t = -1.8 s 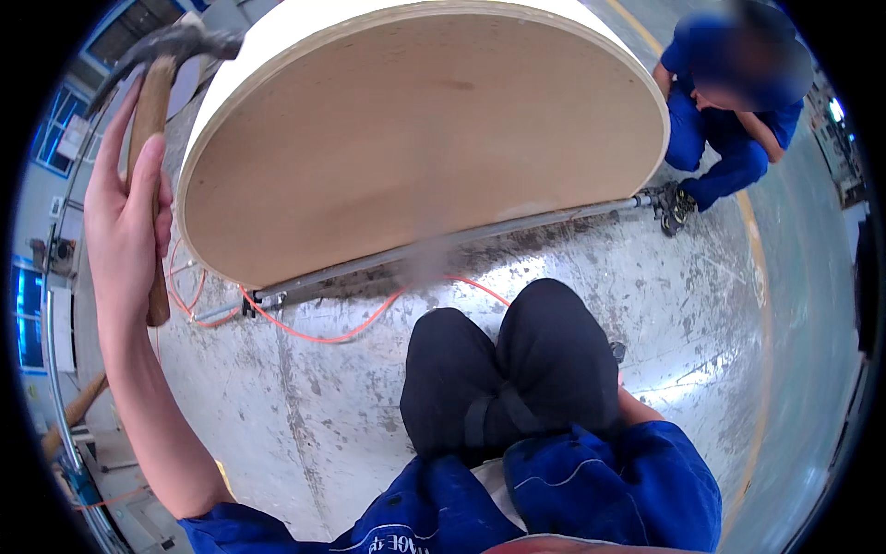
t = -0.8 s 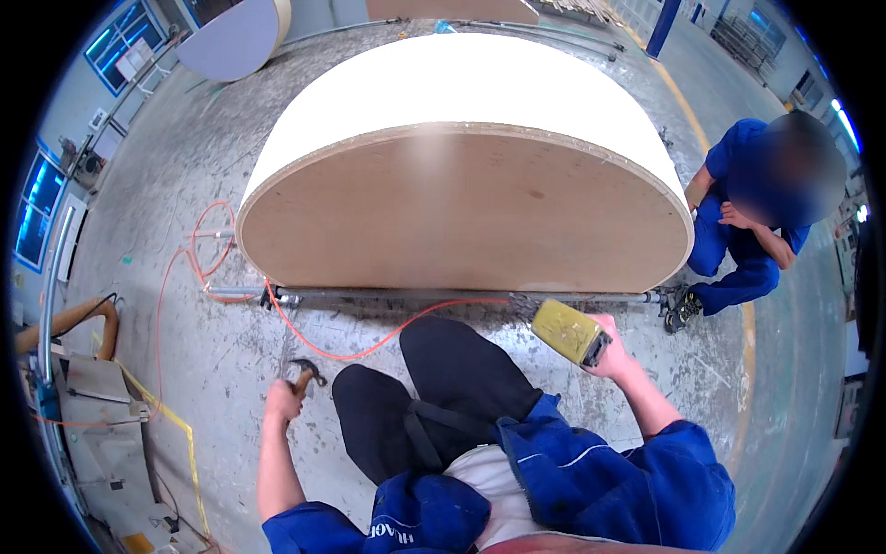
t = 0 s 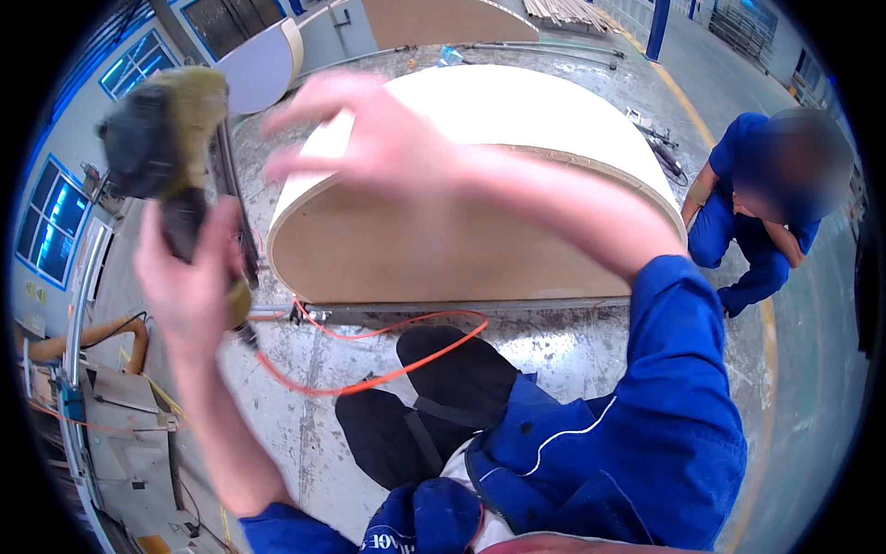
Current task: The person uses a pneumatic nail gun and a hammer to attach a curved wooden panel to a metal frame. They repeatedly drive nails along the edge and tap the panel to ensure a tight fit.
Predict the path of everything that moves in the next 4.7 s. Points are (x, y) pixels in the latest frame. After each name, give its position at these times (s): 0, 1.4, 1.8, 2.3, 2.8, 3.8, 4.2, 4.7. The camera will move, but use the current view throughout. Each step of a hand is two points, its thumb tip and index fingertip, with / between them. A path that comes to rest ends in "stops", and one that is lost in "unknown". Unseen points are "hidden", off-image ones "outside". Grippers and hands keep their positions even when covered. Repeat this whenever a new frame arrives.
yellow-green pneumatic nail gun: (187, 180) (333, 154) (327, 158) (321, 159) (314, 162) (302, 168) (297, 171) (297, 177)
orange air hose: (415, 366) (429, 450) (429, 447) (429, 445) (430, 438) (435, 436) stops
left hand: (221, 206)/(203, 192) (369, 89)/(349, 133) (359, 95)/(333, 137) (343, 107)/(322, 146) (333, 107)/(312, 145) (333, 109)/(303, 151) (325, 111)/(306, 151) (309, 118)/(299, 158)
right hand: (279, 181)/(270, 135) (401, 90)/(384, 76) (396, 92)/(378, 80) (390, 94)/(371, 84) (382, 95)/(363, 86) (383, 95)/(355, 84) (379, 98)/(349, 84) (377, 104)/(347, 83)

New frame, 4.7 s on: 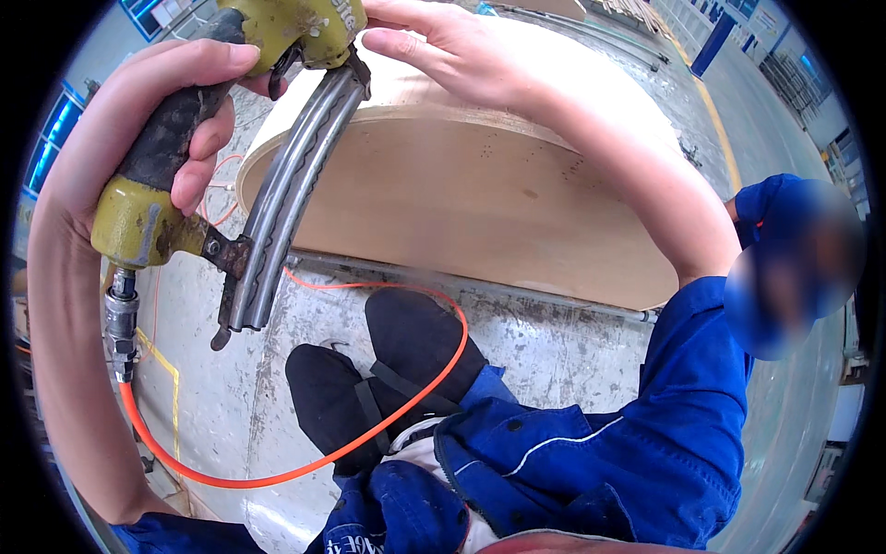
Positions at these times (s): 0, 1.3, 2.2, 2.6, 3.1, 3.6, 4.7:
yellow-green pneumatic nail gun: (233, 118) (226, 125) (226, 134) (225, 133) (215, 134) (212, 135) (176, 198)
left hand: (254, 39)/(246, 91) (239, 48)/(244, 96) (226, 60)/(245, 101) (226, 51)/(249, 95) (216, 58)/(237, 100) (214, 67)/(232, 107) (157, 144)/(156, 204)
right hand: (370, 32)/(343, 4) (354, 50)/(323, 11) (383, 59)/(337, 10) (381, 52)/(335, 8) (373, 62)/(332, 7) (372, 71)/(333, 10) (413, 51)/(380, 14)

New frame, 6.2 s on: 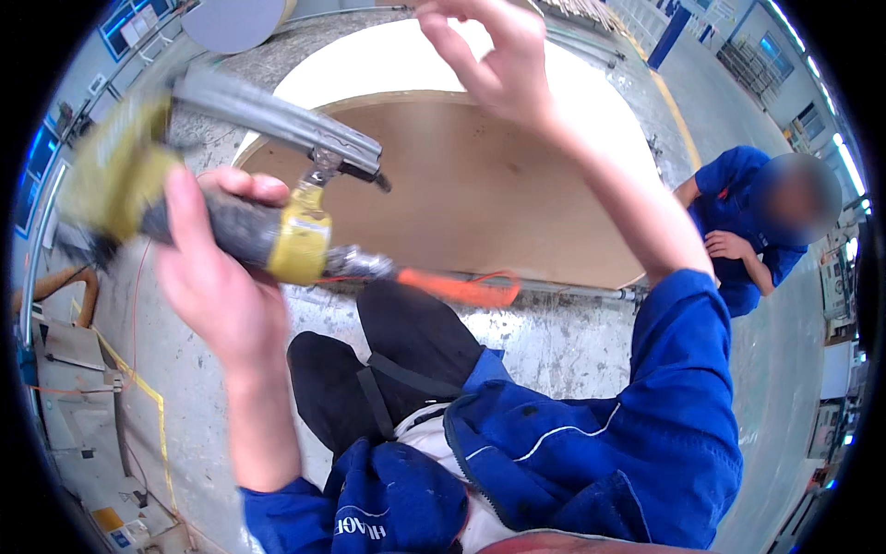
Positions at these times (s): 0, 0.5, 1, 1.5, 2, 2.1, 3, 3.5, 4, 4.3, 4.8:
claw hammer with wooden handle: (323, 352) (323, 352) (323, 352) (333, 363) (295, 372) (267, 347) (202, 55) (268, 74) (188, 38) (234, 48) (321, 71)
yellow-green pneumatic nail gun: (208, 194) (306, 272) (420, 289) (434, 304) (444, 314) (443, 309) (432, 302) (429, 300) (434, 300) (428, 301) (423, 304)
orange air hose: (471, 292) (242, 265) (258, 280) (318, 279) (369, 277) stops
left hand: (179, 182)/(225, 178) (320, 256)/(335, 250) (323, 374)/(311, 374) (359, 367)/(347, 371) (308, 375)/(302, 378) (281, 358)/(279, 357) (223, 80)/(221, 26) (257, 91)/(266, 36) (246, 39)/outside (272, 55)/(281, 1) (321, 73)/(324, 12)
right hand: (405, 48)/(404, 13) (376, 293)/(356, 262) (467, 317)/(460, 292) (499, 352)/(504, 343) (476, 349)/(479, 341) (473, 347)/(477, 339) (454, 338)/(460, 335) stops

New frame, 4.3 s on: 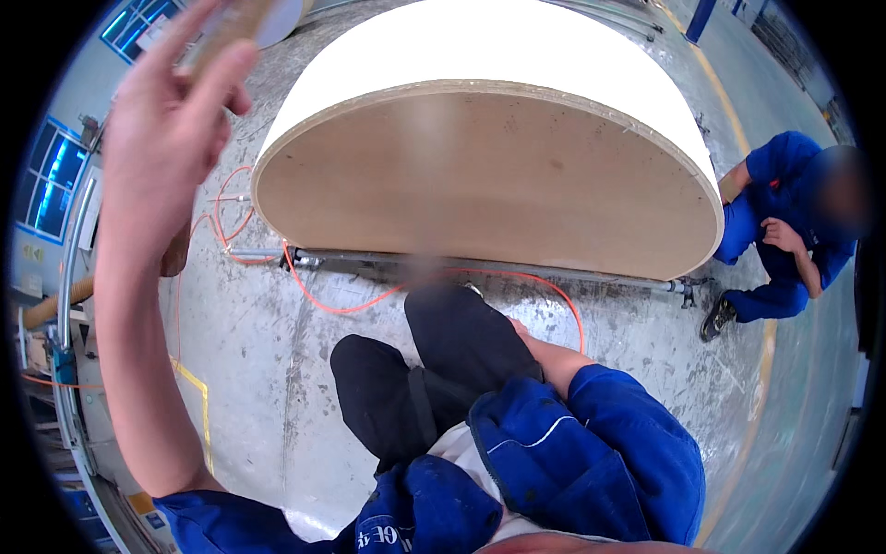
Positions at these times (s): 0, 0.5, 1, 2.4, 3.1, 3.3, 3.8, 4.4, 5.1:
claw hammer with wooden handle: (221, 62) (317, 72) (281, 17) (264, 65) (243, 90) (171, 184) (239, 129) (232, 31) (244, 122)
yellow-green pneumatic nail gun: (473, 291) (469, 294) (473, 295) (471, 295) (485, 306) (487, 310) hidden hidden hidden
orange air hose: (399, 288) (399, 288) (399, 288) (399, 288) (399, 288) (399, 288) (399, 288) (414, 322) (449, 332)
left hand: (251, 67)/(254, 7) (306, 80)/(301, 9) (307, 31)/outside (265, 103)/(271, 33) (256, 100)/(245, 61) (223, 134)/(213, 114) (243, 150)/(241, 100) (252, 39)/(266, 5) (251, 143)/(261, 98)
right hand: (496, 331)/(503, 327) (495, 332)/(501, 327) (494, 332)/(502, 328) (498, 327)/(503, 325) (503, 335)/(509, 329) (504, 337)/(510, 331) (521, 343)/(527, 341) (492, 456)/(498, 461) (465, 476)/(468, 482)

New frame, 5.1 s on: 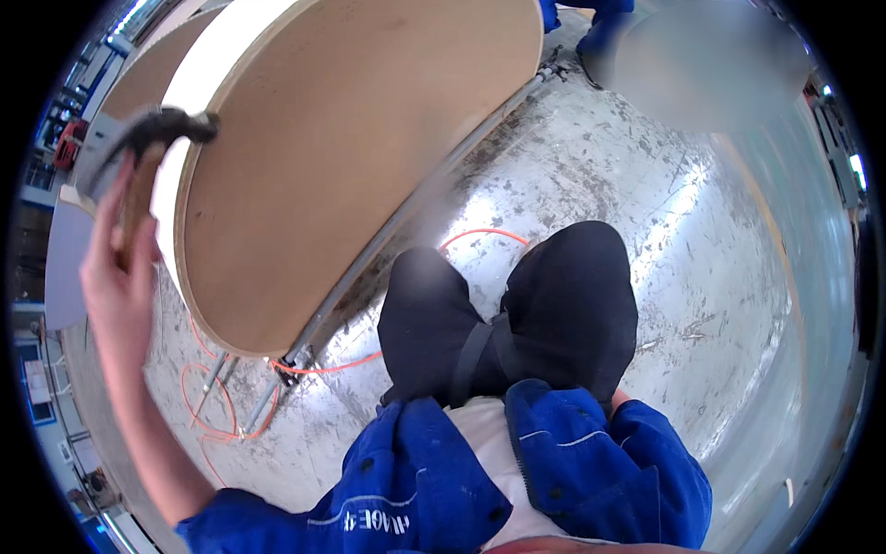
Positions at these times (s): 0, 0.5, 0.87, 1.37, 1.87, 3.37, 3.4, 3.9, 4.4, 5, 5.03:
claw hammer with wooden handle: (138, 194) (383, 374) (337, 375) stops
yellow-green pneumatic nail gun: hidden (611, 204) (533, 85) (78, 340) (82, 360) (120, 168) (123, 167) (123, 160) (119, 158) (116, 166) (117, 167)
orange air hose: (464, 234) (429, 256) (203, 392) (435, 230) (361, 283) (391, 418) stops
left hand: (158, 214)/(140, 162) (382, 385)/(375, 384) (374, 302)/(365, 285) (121, 323)/(106, 305) (119, 363)/(112, 362) (98, 136)/(120, 151) (99, 134)/(122, 150) (104, 124)/(126, 142) (102, 122)/(121, 143) (97, 137)/(118, 157) (98, 138)/(119, 158)
right hand: (590, 347)/(595, 350) (627, 256)/(634, 251) (583, 146)/(585, 125) (192, 380)/(155, 354) unknown

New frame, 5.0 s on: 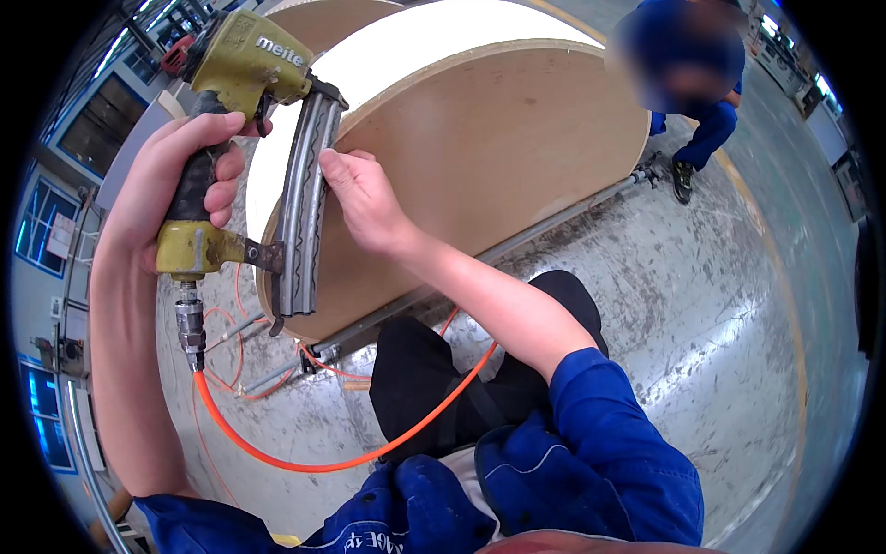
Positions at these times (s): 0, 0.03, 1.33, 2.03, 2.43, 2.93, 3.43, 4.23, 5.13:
yellow-green pneumatic nail gun: (242, 141) (242, 142) (234, 160) (227, 170) (218, 180) (215, 186) (212, 192) (206, 203) (203, 218)
orange air hose: (395, 443) (394, 443) (390, 441) (386, 445) (385, 450) (384, 449) (379, 447) stops
left hand: (237, 114)/(249, 137) (237, 114)/(249, 138) (225, 132)/(242, 151) (218, 137)/(233, 159) (206, 154)/(234, 163) (201, 161)/(229, 172) (200, 166)/(224, 178) (193, 179)/(222, 190) (189, 199)/(216, 203)
right hand: (324, 156)/(327, 198) (325, 155)/(328, 197) (312, 168)/(326, 205) (306, 176)/(319, 213) (295, 186)/(310, 222) (292, 192)/(307, 226) (288, 197)/(304, 232) (278, 206)/(296, 241) (272, 219)/(293, 251)

